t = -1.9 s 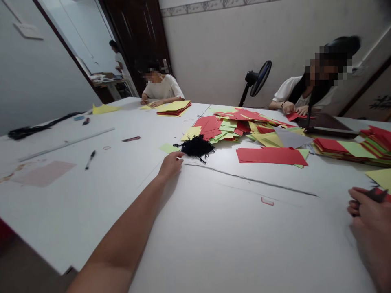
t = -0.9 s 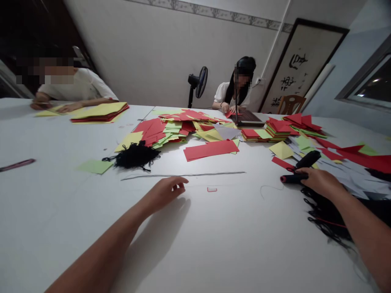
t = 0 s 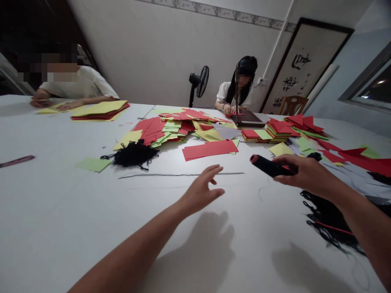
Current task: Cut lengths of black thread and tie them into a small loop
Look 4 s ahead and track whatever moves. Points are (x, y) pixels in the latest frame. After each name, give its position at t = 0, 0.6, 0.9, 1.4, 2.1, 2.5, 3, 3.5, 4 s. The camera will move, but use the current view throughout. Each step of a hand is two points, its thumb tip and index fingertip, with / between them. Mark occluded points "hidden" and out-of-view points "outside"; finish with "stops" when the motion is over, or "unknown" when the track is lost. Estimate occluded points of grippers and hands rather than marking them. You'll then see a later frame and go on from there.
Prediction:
black thread spool with red core: (270, 167) (242, 200) (233, 216) (223, 220) (241, 202) (262, 186) (285, 180) (279, 180) (279, 180)
black thread snips: hidden hidden hidden hidden hidden hidden hidden (243, 189) (215, 193)
length of black thread: hidden (193, 208) (182, 218) (159, 255) (198, 203) (210, 187) (221, 185) (201, 194) (176, 192)
left hand: (224, 191)/(225, 169) (190, 181)/(187, 192) (149, 214)/(146, 226) outside (182, 193)/(178, 201) (177, 184)/(174, 192) (167, 185)/(163, 192) (168, 191)/(164, 200) (141, 195)/(138, 205)
right hand: (275, 176)/(272, 165) (253, 204)/(240, 192) (244, 217)/(228, 208) (233, 221)/(217, 212) (252, 203)/(240, 194) (270, 191)/(263, 182) (290, 183)/(286, 176) (237, 186)/(231, 182) (205, 194)/(211, 201)

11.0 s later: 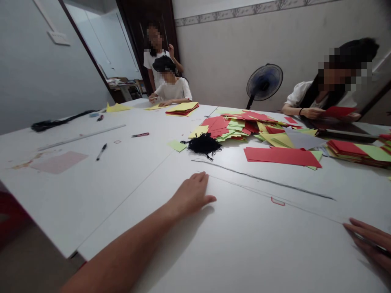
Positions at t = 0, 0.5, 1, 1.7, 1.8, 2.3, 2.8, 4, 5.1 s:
black thread snips: hidden hidden (370, 242) outside outside outside outside outside outside
length of black thread: (269, 196) (270, 196) (267, 194) (262, 190) (262, 190) (262, 188) (263, 188) (263, 189) (249, 185)
left hand: (212, 196)/(206, 176) (221, 199)/(209, 176) (216, 198)/(208, 176) (216, 194)/(206, 175) (216, 193)/(206, 175) (216, 194)/(208, 175) (217, 193)/(208, 175) (214, 193)/(207, 174) (344, 209)/(349, 208)

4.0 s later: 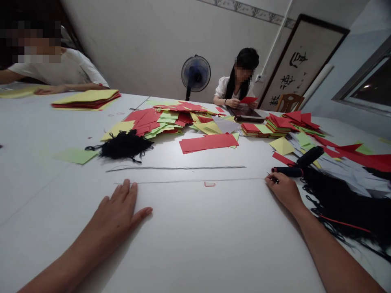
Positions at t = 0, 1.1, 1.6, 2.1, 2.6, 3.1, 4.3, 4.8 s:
black thread snips: (274, 179) (276, 177) (270, 180) (266, 181) (264, 179) (271, 175) (274, 173) (276, 174)
length of black thread: (198, 181) (186, 181) (186, 181) (185, 181) (185, 181) (186, 181) (188, 180) (191, 181)
left hand: (145, 206)/(135, 185) (250, 175)/(253, 173) (251, 175)/(252, 178) (250, 175)/(250, 176) (251, 174)/(251, 176) (252, 174)/(251, 176) (255, 174)/(257, 176) (256, 180)/(257, 176)
right hand: (267, 178)/(267, 180) (271, 176)/(269, 171) (268, 182)/(263, 176) (265, 182)/(259, 177) (263, 180)/(258, 179) (266, 176)/(267, 173) (263, 174)/(260, 174) (262, 176)/(264, 179)

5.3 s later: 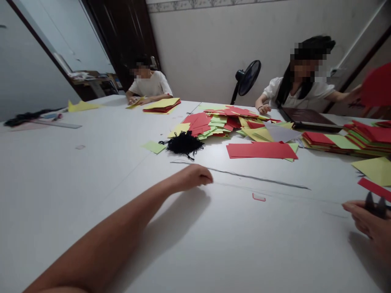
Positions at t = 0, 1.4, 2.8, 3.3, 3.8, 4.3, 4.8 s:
black thread spool with red core: (385, 211) (385, 211) (385, 211) (389, 213) (331, 210) (302, 220) (316, 213)
black thread snips: hidden (313, 183) outside hidden hidden hidden hidden
length of black thread: (275, 197) (241, 174) hidden hidden hidden hidden hidden
left hand: (209, 182)/(211, 186) (180, 160)/(180, 162) (176, 151)/(176, 148) (196, 146)/(195, 139) (269, 198)/(268, 171) (265, 206)/(263, 212) (238, 174)/(236, 181)

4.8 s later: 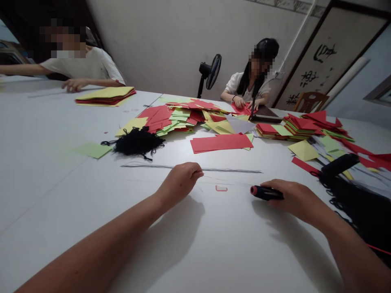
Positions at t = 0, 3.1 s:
left hand: (199, 172)/(198, 180) (104, 189)/(115, 187)

